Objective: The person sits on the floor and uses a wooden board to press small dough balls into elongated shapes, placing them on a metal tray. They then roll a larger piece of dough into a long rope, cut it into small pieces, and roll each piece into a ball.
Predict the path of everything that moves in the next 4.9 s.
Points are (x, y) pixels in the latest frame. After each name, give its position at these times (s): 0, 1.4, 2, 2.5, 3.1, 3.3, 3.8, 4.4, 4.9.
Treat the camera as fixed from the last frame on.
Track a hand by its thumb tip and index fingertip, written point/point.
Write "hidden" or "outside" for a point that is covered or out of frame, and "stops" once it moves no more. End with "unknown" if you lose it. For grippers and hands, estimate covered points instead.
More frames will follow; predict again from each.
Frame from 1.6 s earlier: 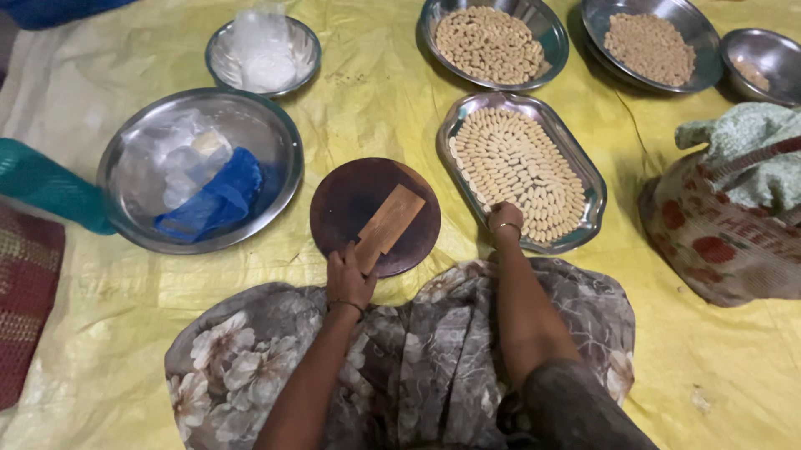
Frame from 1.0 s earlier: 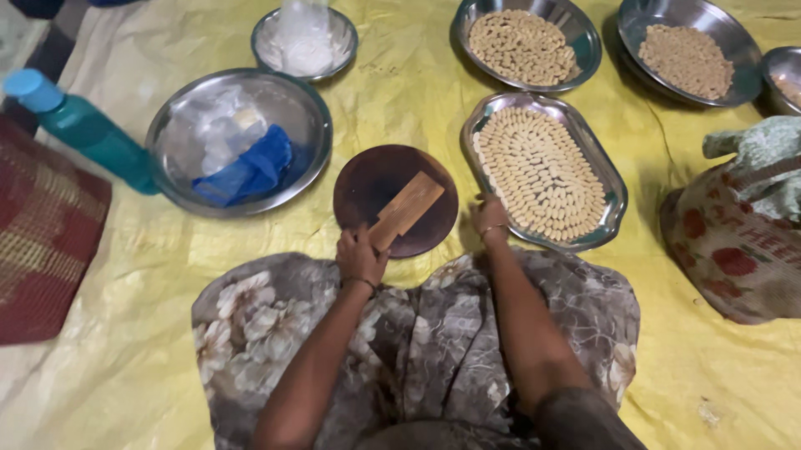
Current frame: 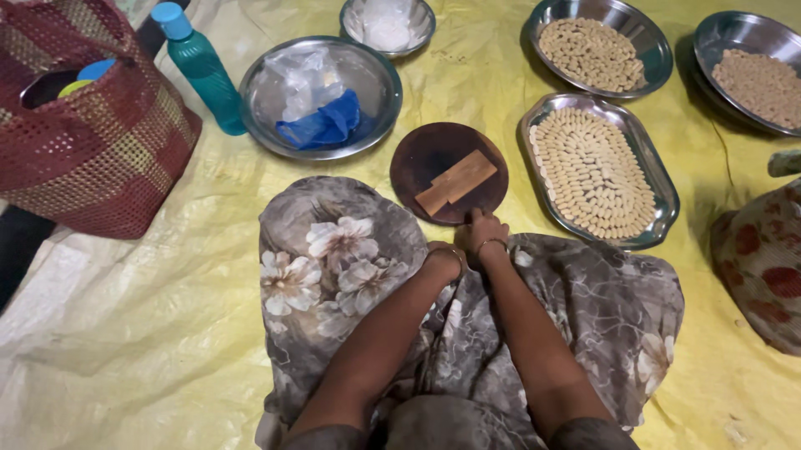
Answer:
blue plastic bag: (322, 124) (351, 101) (412, 131) (436, 159) (430, 161) (428, 165) (424, 167) stops
long piece of dough: hidden hidden hidden hidden hidden hidden (414, 171) (430, 162) (447, 153)
left hand: (453, 270)/(452, 265) (330, 123)/(324, 116) (373, 134)/(357, 132) (429, 158)/(400, 134) (388, 149)/(381, 136) (390, 150)/(385, 137) (381, 142)/(379, 133) stops
right hand: (462, 226)/(469, 214) (382, 74)/(381, 80) (443, 102)/(443, 115) (461, 178)/(468, 172) (412, 163)/(404, 159) (413, 170)/(406, 165) (423, 174)/(419, 168) (434, 166)/(435, 148) (453, 161)/(456, 147)

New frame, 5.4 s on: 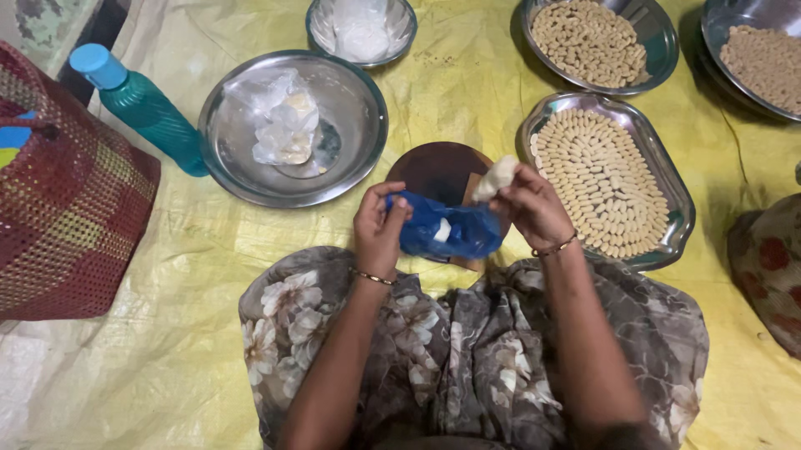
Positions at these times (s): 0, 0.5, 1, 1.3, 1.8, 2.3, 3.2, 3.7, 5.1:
flat wooden paddle: (473, 191) (473, 191) (473, 191) (473, 191) (419, 161) (294, 167) (317, 157) stops
blue plastic bag: (446, 230) (421, 167) (331, 146) (284, 167) stops
long piece of dough: (497, 177) (563, 188) (536, 194) (526, 197) (520, 197) (448, 205) (431, 195) (423, 187) (442, 210)
left hand: (404, 200)/(401, 186) (423, 91)/(397, 43) (298, 130)/(276, 106) (444, 191)/(425, 178) (419, 200)/(399, 173) (343, 176)/(324, 151) (413, 228)/(382, 213) (415, 230)/(384, 213) (441, 310)/(437, 304)
right hand: (506, 187)/(499, 167) (595, 170)/(557, 174) (564, 173)/(533, 173) (549, 169)/(527, 177) (542, 172)/(517, 176) (444, 208)/(451, 204) (419, 190)/(437, 164) (419, 172)/(433, 143) (467, 303)/(472, 304)

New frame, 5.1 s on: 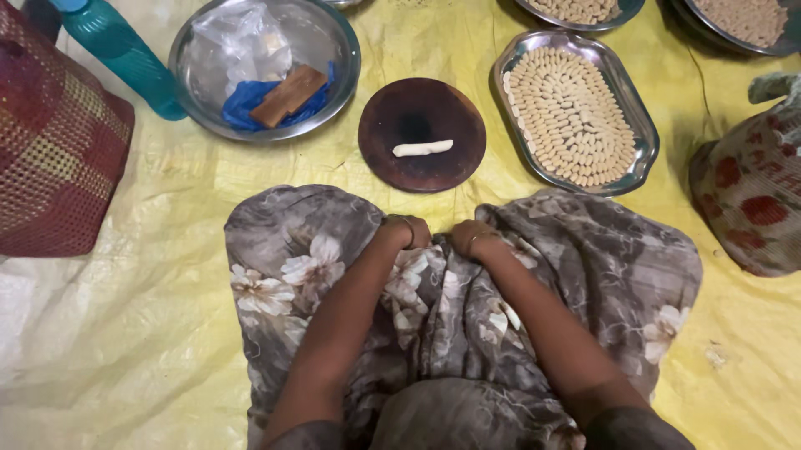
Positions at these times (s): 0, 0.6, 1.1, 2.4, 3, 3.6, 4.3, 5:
long piece of dough: (423, 149) (428, 147) (430, 142) (424, 128) (424, 164) (421, 137) (418, 145) (420, 144)
left hand: (426, 246)/(421, 242) (438, 158)/(423, 138) (432, 115)/(407, 95) (418, 100)/(392, 77) (426, 183)/(399, 153) (419, 140)/(400, 105) (423, 159)/(403, 134) (416, 171)/(401, 134)
right hand: (449, 239)/(455, 241) (441, 146)/(440, 130) (430, 105)/(444, 87) (429, 97)/(443, 75) (439, 186)/(448, 154) (436, 131)/(443, 104) (415, 149)/(418, 128) (419, 159)/(426, 127)

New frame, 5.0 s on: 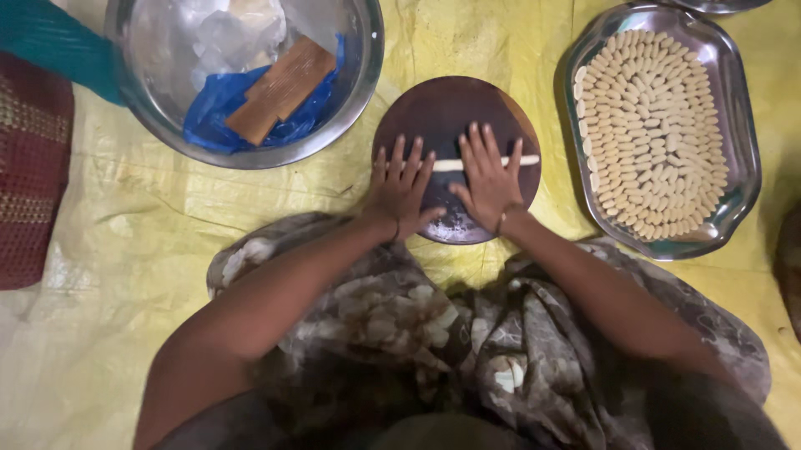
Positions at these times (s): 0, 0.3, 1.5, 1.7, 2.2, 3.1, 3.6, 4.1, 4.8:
long piece of dough: (454, 164) (450, 193) (462, 179) (466, 183) (474, 185) (441, 185) stops
small dough ball: hidden hidden hidden hidden hidden (517, 192) (490, 194) hidden hidden
left hand: (444, 209)/(429, 148) (441, 261)/(426, 205) (405, 197)/(396, 151) (414, 192)/(406, 164) (480, 191)/(481, 166) (495, 179)/(491, 177) (484, 157)/(502, 142) (461, 180)/(523, 158) (469, 196)/(503, 173)
right hand: (449, 183)/(465, 135) (443, 252)/(450, 201) (511, 187)/(520, 157) (514, 188)/(525, 175) (515, 185)/(521, 174) (507, 195)/(510, 186) (492, 199)/(492, 191) (470, 160)/(512, 144) (453, 208)/(464, 152)

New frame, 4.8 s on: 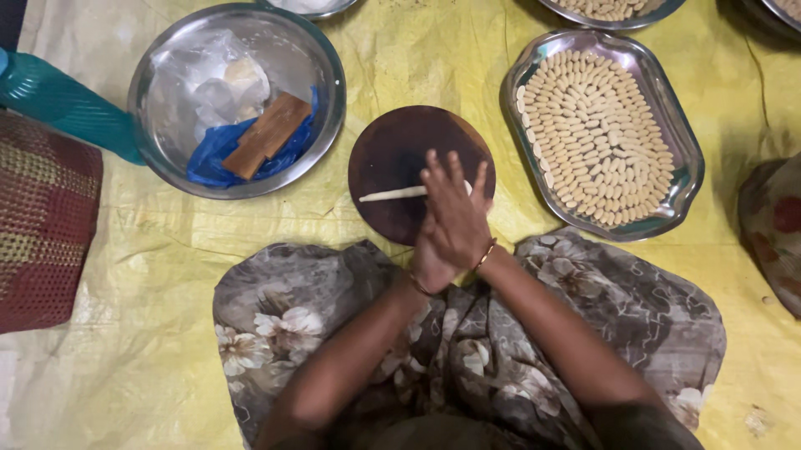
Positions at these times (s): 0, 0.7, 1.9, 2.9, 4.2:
left hand: (435, 204)/(466, 184) (409, 186)/(447, 178) (456, 193)/(460, 185) (440, 174)/(445, 151) (432, 194)/(485, 186)
right hand: (423, 215)/(423, 166) (412, 240)/(405, 194) (456, 197)/(454, 186) (466, 192)/(466, 181) (410, 229)/(415, 175)

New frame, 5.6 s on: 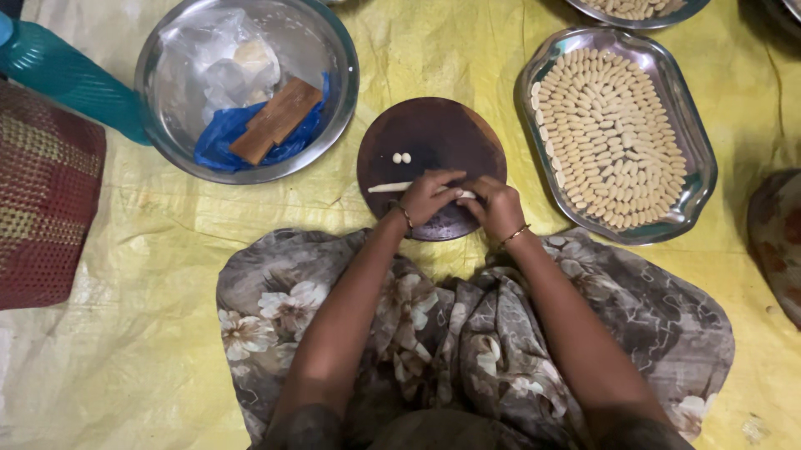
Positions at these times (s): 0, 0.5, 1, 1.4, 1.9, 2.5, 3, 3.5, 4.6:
long piece of dough: (408, 186) (404, 188) (411, 183) (411, 183) (411, 183) (411, 183) (411, 183) (411, 183) (447, 179)
small dough ball: hidden (467, 196) (475, 184) (450, 201) hidden hidden hidden (425, 169) (400, 141)
left hand: (458, 192)/(462, 175) (455, 194)/(455, 197) (445, 170)/(457, 150) (442, 174)/(480, 172) (431, 181)/(480, 171) (441, 197)/(494, 179) (433, 188)/(486, 179) (420, 169)/(425, 166) (441, 189)/(435, 182)
right hand: (461, 202)/(464, 189) (460, 199)/(464, 192) (485, 192)/(478, 180) (473, 178)/(470, 168) (440, 191)/(445, 150) (439, 219)/(426, 164) (417, 246)/(400, 195) (465, 179)/(475, 152) (463, 183)/(462, 177)

